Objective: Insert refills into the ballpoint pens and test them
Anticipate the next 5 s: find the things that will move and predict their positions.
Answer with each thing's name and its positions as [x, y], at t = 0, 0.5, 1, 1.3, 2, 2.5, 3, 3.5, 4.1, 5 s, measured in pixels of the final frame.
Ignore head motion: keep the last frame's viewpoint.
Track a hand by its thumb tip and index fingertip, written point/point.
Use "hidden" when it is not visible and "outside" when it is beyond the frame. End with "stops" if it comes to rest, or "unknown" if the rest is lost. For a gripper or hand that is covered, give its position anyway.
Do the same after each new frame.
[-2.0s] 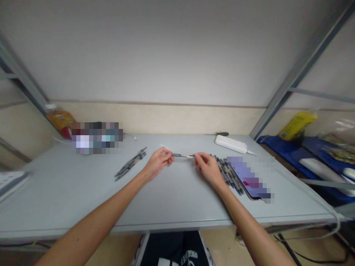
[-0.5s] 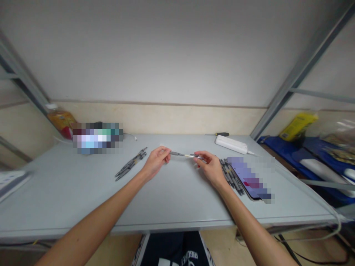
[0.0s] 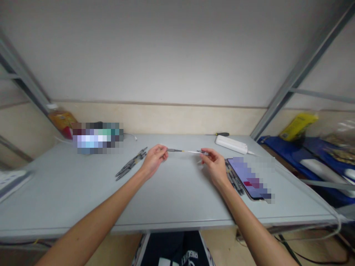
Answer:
gray ballpoint pen: [181, 151] [179, 150] [179, 150] [179, 150] [182, 151] [182, 151] [185, 156] stops
left hand: [168, 148]/[167, 151] [166, 147]/[164, 150] [166, 148]/[165, 150] [167, 148]/[165, 150] [167, 148]/[166, 150] [169, 150]/[167, 151] [172, 152]/[171, 155] [175, 156]/[172, 156] [173, 155]/[171, 155] [173, 154]/[170, 154]
right hand: [200, 154]/[201, 149] [203, 153]/[203, 148] [202, 154]/[202, 149] [202, 154]/[202, 149] [201, 154]/[201, 149] [198, 155]/[199, 150] [194, 159]/[193, 154] [198, 153]/[195, 168] [197, 154]/[195, 167] [194, 156]/[193, 161]

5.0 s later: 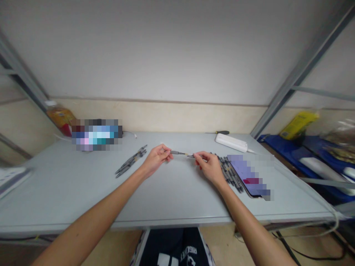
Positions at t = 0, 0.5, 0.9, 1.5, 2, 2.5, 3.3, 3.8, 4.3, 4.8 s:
gray ballpoint pen: [184, 154] [184, 154] [183, 157] [185, 155] [184, 160] [186, 165] [186, 166] [187, 165] [187, 168] [185, 165]
left hand: [172, 151]/[169, 152] [171, 150]/[168, 153] [174, 154]/[171, 154] [175, 154]/[172, 155] [179, 157]/[176, 166] [184, 163]/[183, 170] [184, 164]/[182, 169] [187, 167]/[184, 173] [183, 170]/[184, 171] [183, 167]/[180, 167]
right hand: [194, 154]/[193, 159] [191, 158]/[190, 154] [193, 156]/[195, 166] [195, 154]/[195, 161] [191, 158]/[190, 159] [189, 162]/[193, 166] [190, 162]/[193, 168] [186, 162]/[189, 167] [186, 166]/[189, 170] [186, 166]/[188, 166]

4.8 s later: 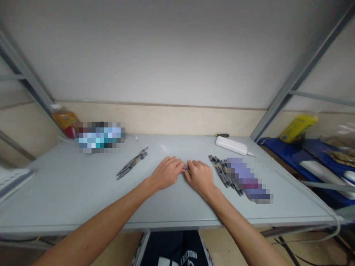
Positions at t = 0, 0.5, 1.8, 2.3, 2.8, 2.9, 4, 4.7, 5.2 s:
gray ballpoint pen: [186, 168] [188, 160] [205, 160] [206, 159] [204, 160] [204, 159] [212, 161] [213, 166] [213, 170]
gray ballpoint pen: hidden hidden hidden hidden hidden hidden [143, 154] [146, 155] [177, 162]
left hand: [183, 169]/[180, 170] [180, 164]/[179, 164] [173, 159]/[173, 162] [173, 159]/[173, 162] [172, 159]/[173, 162] [172, 159]/[173, 162] [146, 155]/[145, 152] [147, 155]/[147, 156] [179, 163]/[180, 161]
right hand: [186, 168]/[188, 168] [191, 159]/[191, 158] [207, 135]/[210, 147] [209, 133]/[210, 147] [204, 136]/[206, 147] [204, 134]/[203, 146] [206, 159]/[210, 156] [203, 159]/[204, 157] [177, 168]/[177, 165]

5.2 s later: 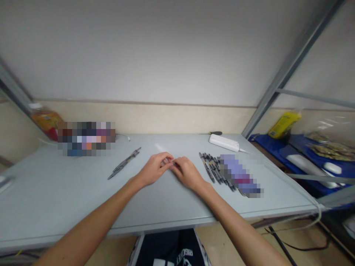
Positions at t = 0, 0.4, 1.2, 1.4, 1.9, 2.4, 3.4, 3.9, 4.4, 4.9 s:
gray ballpoint pen: [171, 162] [173, 158] [173, 167] [171, 167] [177, 161] [174, 160] [174, 158] [174, 157] stops
left hand: [173, 163]/[174, 161] [166, 159]/[167, 159] [168, 165]/[168, 168] [165, 167]/[165, 170] [175, 164]/[173, 164] [173, 160]/[173, 160] [168, 155]/[167, 158] [164, 150]/[163, 155] [163, 150]/[163, 154] [161, 148]/[158, 161]
right hand: [171, 167]/[171, 165] [181, 157]/[181, 164] [172, 167]/[175, 170] [173, 167]/[174, 170] [177, 160]/[179, 162] [178, 160]/[179, 162] [176, 160]/[178, 160] [179, 157]/[181, 160] [179, 158]/[181, 154] [182, 158]/[182, 155]

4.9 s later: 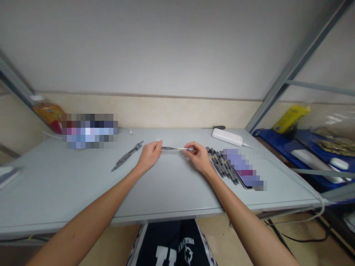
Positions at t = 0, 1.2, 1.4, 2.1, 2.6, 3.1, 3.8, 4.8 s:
gray ballpoint pen: [176, 149] [172, 145] [174, 147] [178, 148] [178, 148] [177, 149] [177, 151] [179, 159]
left hand: [163, 141]/[160, 154] [156, 139]/[155, 152] [160, 140]/[158, 153] [166, 145]/[164, 147] [166, 145]/[164, 147] [165, 145]/[163, 147] [168, 146]/[164, 149] [177, 161]/[177, 162]
right hand: [184, 151]/[184, 149] [190, 147]/[189, 145] [185, 149]/[185, 147] [186, 146]/[184, 149] [186, 147]/[185, 151] [182, 151]/[183, 146] [177, 156]/[179, 148] [179, 156]/[182, 158]

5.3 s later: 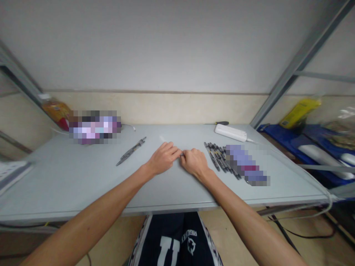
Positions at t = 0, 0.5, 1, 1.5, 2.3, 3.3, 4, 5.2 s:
gray ballpoint pen: [182, 154] [185, 144] [198, 146] [198, 141] [198, 141] [199, 147] hidden hidden
left hand: [175, 154]/[178, 156] [179, 152]/[179, 149] [171, 145]/[171, 146] [169, 145]/[169, 147] [168, 145]/[168, 147] [147, 130]/[140, 119] [141, 126]/[133, 117] [143, 127]/[137, 119]
right hand: [182, 154]/[184, 156] [190, 138]/[188, 140] [204, 121]/[207, 132] [205, 116]/[207, 129] [205, 117]/[207, 128] [200, 147]/[197, 146] [188, 152]/[184, 147] [187, 154]/[183, 150]

